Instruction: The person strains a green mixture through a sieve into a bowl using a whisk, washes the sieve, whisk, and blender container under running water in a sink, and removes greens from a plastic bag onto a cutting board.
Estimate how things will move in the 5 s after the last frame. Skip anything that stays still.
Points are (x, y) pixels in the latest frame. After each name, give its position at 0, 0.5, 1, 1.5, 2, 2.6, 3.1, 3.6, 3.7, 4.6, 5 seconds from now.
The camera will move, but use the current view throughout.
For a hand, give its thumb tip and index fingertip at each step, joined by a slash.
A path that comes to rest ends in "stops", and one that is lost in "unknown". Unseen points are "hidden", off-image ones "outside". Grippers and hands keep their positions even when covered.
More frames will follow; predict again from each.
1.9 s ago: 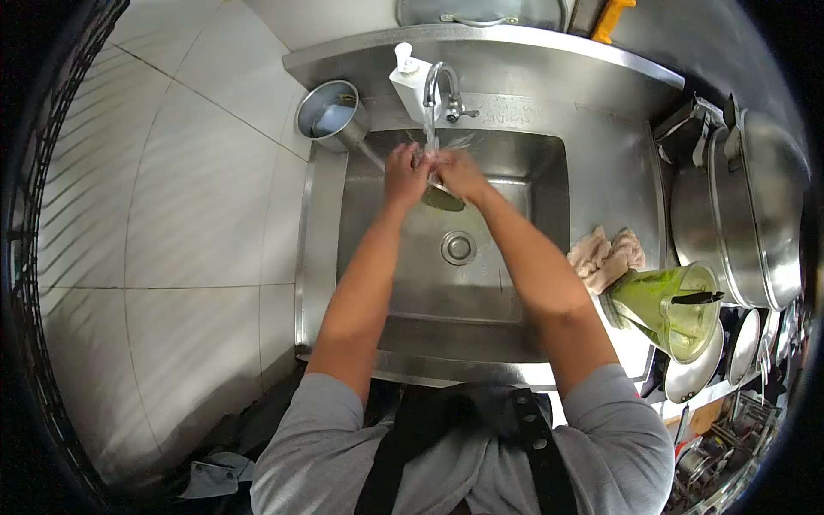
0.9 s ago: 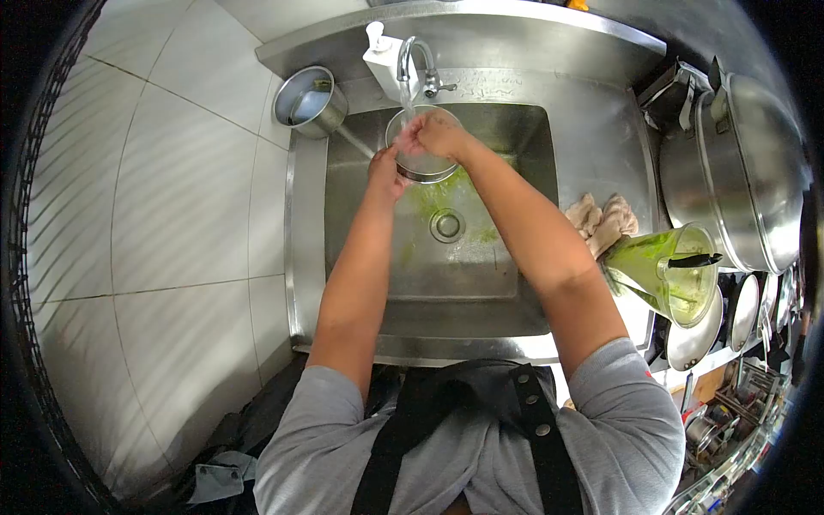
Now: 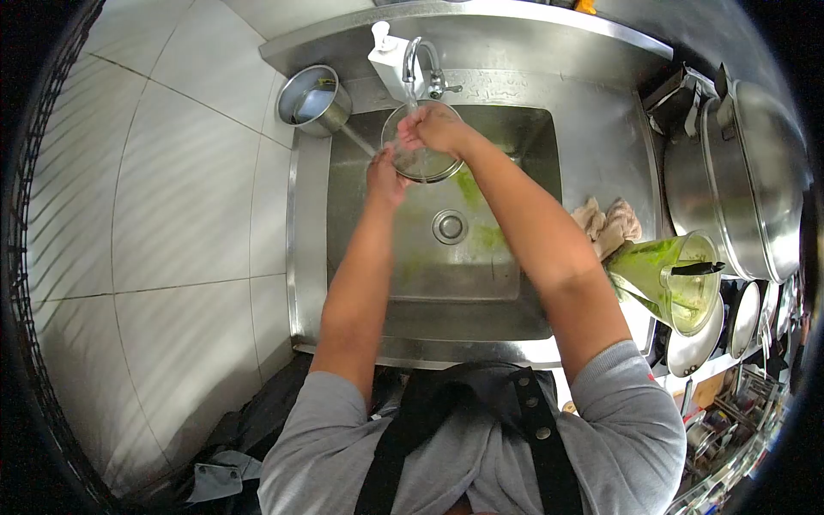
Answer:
round metal sieve: (422, 144) (400, 164) (414, 182) (425, 177) (417, 169) (420, 147) (404, 139) (419, 147) (421, 147) (572, 151) (598, 155)
left hand: (391, 147)/(398, 144) (379, 160)/(366, 162) (379, 168)/(376, 171) (394, 159)/(393, 164) (425, 152)/(413, 144) (398, 166)/(391, 160) (398, 134)/(379, 122) (386, 154)/(395, 155) (391, 156)/(399, 159) (556, 145)/(551, 157) (580, 159)/(560, 160)
right hand: (413, 123)/(401, 130) (412, 140)/(413, 145) (421, 139)/(426, 139) (406, 130)/(413, 134) (414, 143)/(409, 131) (436, 189)/(437, 183) (413, 132)/(410, 131) (464, 141)/(458, 148) (477, 176)/(481, 181) (650, 375)/(655, 367) (708, 281)/(707, 275)

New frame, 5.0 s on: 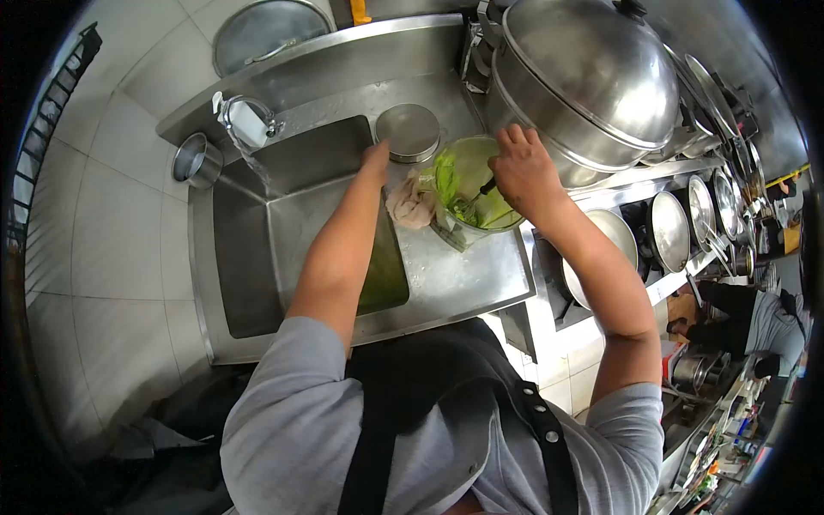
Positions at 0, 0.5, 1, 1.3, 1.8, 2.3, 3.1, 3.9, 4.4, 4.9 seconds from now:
black-handled whisk: (484, 191) (527, 137) (290, 175) (286, 179) (266, 176) (246, 188) (261, 179) (259, 182) (256, 180) (267, 172)
left hand: (386, 141)/(378, 150) (297, 184)/(303, 182) (248, 156)/(258, 150) (243, 156)/(247, 150) (243, 159)/(247, 155) (236, 160)/(234, 155) (242, 164)/(239, 157) (239, 157)/(244, 155) (229, 155)/(234, 152) (244, 154)/(245, 153)
right hand: (506, 175)/(504, 171) (585, 157)/(592, 141) (307, 193)/(313, 193) (296, 196)/(299, 201) (241, 155)/(241, 153) (252, 156)/(256, 156) (258, 141)/(264, 147) (248, 154)/(251, 153) (260, 148)/(266, 153) (252, 145)/(256, 150)

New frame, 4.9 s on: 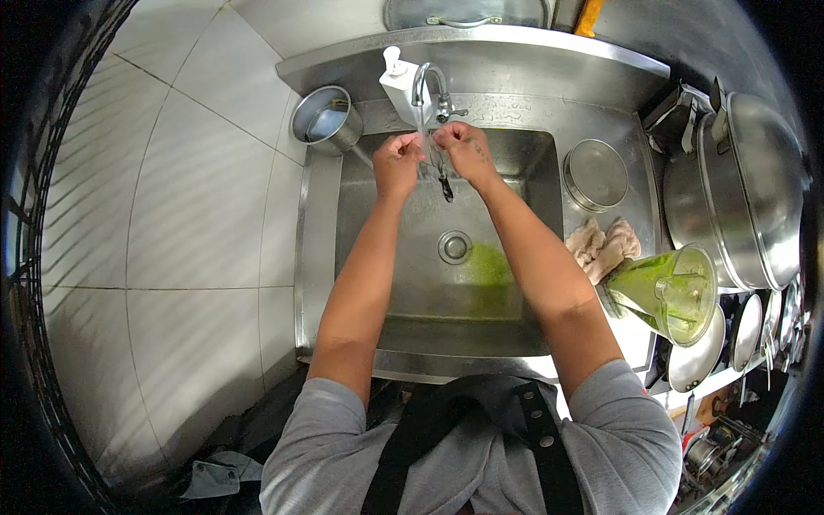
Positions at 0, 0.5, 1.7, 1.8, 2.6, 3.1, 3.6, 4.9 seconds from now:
black-handled whisk: (439, 169) (424, 163) (456, 242) (492, 244) (603, 314) (512, 267) (421, 203) (402, 196)
clear blender container: (663, 292) (663, 292) (663, 292) (663, 292) (663, 292) (671, 284) (656, 299) (466, 189)
left hand: (421, 141)/(420, 139) (422, 144)/(417, 147) (457, 179)/(459, 194) (479, 182)/(490, 201) (633, 249)/(616, 238) (513, 188)/(501, 186) (424, 140)/(423, 135) (418, 163)/(415, 170)
right hand: (437, 134)/(439, 142) (440, 131)/(435, 140) (503, 285)/(511, 260) (511, 300)/(521, 272) (681, 353)/(679, 336) (714, 301)/(706, 282) (722, 300)/(704, 315) (477, 198)/(492, 192)

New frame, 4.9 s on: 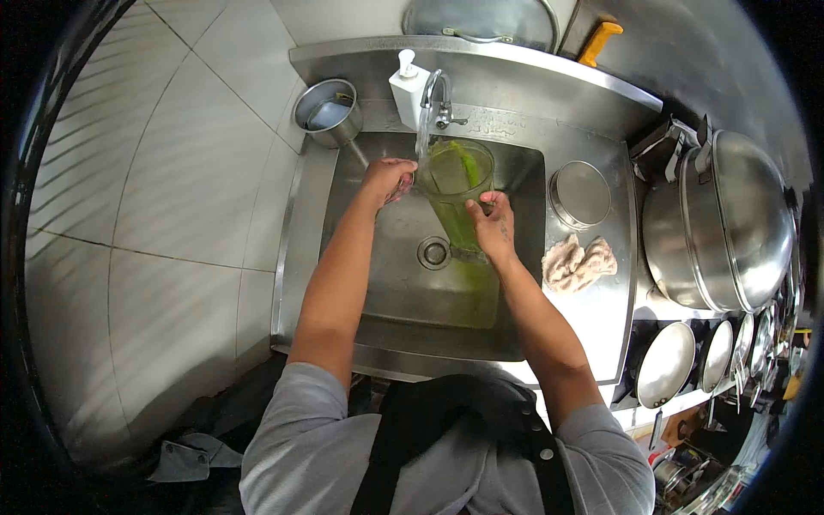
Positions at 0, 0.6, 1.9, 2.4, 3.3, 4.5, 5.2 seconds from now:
black-handled whisk: (397, 193) (391, 229) (393, 253) (378, 283) (411, 264) (388, 227) (408, 244)
clear blender container: (458, 193) (437, 210) (422, 213) (446, 253) (443, 220) (417, 190) (419, 188)
left hand: (416, 163)/(412, 170) (400, 208)/(399, 216) (395, 227)/(396, 235) (394, 233)/(400, 250) (415, 198)/(428, 218) (395, 190)/(395, 203) (419, 207)/(423, 217)
right hand: (469, 202)/(483, 198) (473, 205)/(475, 200) (454, 231)/(455, 218) (425, 240)/(435, 238) (429, 204)/(440, 211) (419, 157)/(408, 160) (448, 242)/(455, 234)

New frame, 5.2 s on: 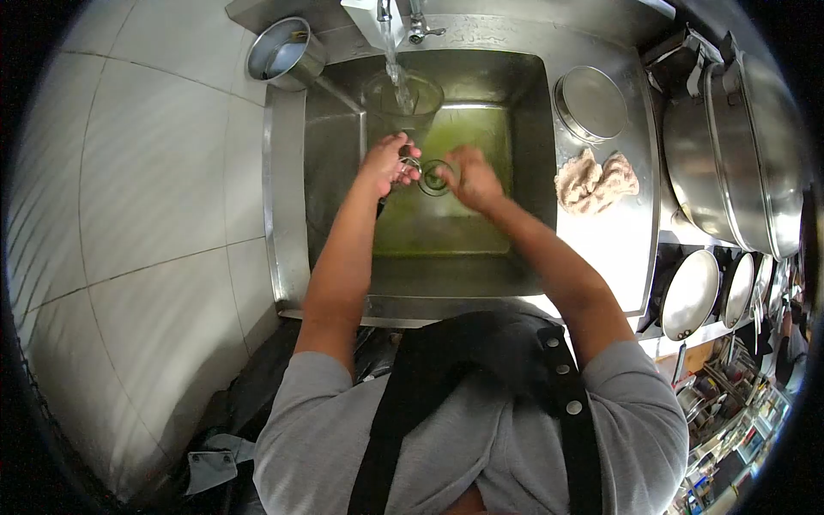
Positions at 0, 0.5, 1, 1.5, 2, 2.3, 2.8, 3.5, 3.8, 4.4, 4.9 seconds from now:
black-handled whisk: (398, 178) (423, 190) (379, 204) (359, 157) (376, 187) (337, 138) (332, 131) (346, 141) (376, 201) (401, 199) (440, 156)
clear blender container: (402, 113) (473, 165) (485, 164) (423, 146) (422, 121) (408, 88) (412, 89) (439, 104) (469, 163) (550, 154) (590, 229)
left hand: (403, 135)/(410, 144) (435, 127)/(451, 139) (375, 130)/(386, 149) (361, 105)/(357, 113) (374, 132)/(375, 131) (344, 93)/(345, 93) (344, 92)/(344, 94) (352, 101)/(363, 117) (383, 152)/(395, 166) (416, 167)/(416, 175) (458, 114)/(459, 116)
right hand: (443, 170)/(450, 159) (475, 156)/(473, 166) (498, 101)/(489, 107) (436, 139)/(450, 151) (440, 140)/(447, 156) (429, 96)/(428, 116) (431, 97)/(428, 115) (408, 104)/(418, 119) (418, 157)/(424, 152) (443, 189)/(439, 165) (633, 287)/(645, 272)

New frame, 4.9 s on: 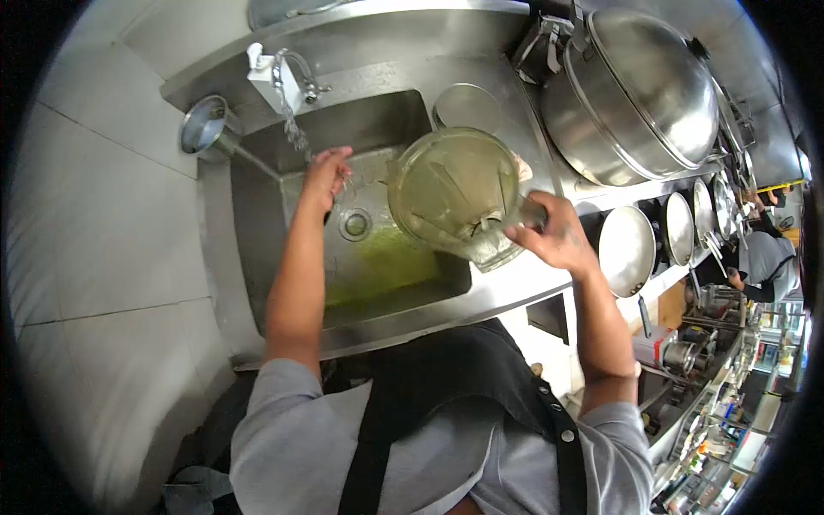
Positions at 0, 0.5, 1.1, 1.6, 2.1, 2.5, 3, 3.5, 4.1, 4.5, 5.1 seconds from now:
round metal sieve: (466, 108) (466, 108) (438, 117) (378, 145) (372, 115) (374, 104) (368, 153) (354, 146) (382, 224) (323, 205) (360, 226)
black-handled whisk: (339, 189) (417, 155) (406, 167) (346, 185) (310, 177) (311, 155) (303, 166) (288, 170) (335, 256) (323, 268) hidden
clear blender container: (457, 197) (530, 278) (558, 277) (550, 228) (547, 227) (545, 223) (546, 226) (547, 223) (566, 215) (539, 238) (597, 255)
chrome faucet handle: (322, 89) (322, 89) (322, 89) (322, 89) (325, 90) (318, 89) (322, 106) (312, 112) (320, 114) stops
left hand: (346, 150)/(348, 153) (443, 115)/(424, 134) (429, 118)/(421, 126) (377, 137)/(352, 130) (366, 99)/(328, 92) (358, 93)/(319, 83) (363, 125)/(329, 111) (345, 129)/(328, 127) (346, 203)/(350, 219) (277, 219)/(297, 226) (335, 227)/(341, 233)
right hand: (513, 229)/(527, 217) (591, 272)/(589, 289) (607, 294)/(598, 284) (584, 250)/(591, 242) (588, 254)/(591, 244) (598, 247)/(583, 238) (593, 244)/(577, 243) (592, 242)/(578, 249) (579, 233)/(579, 244) (471, 265)/(468, 256) (553, 289)/(553, 271)

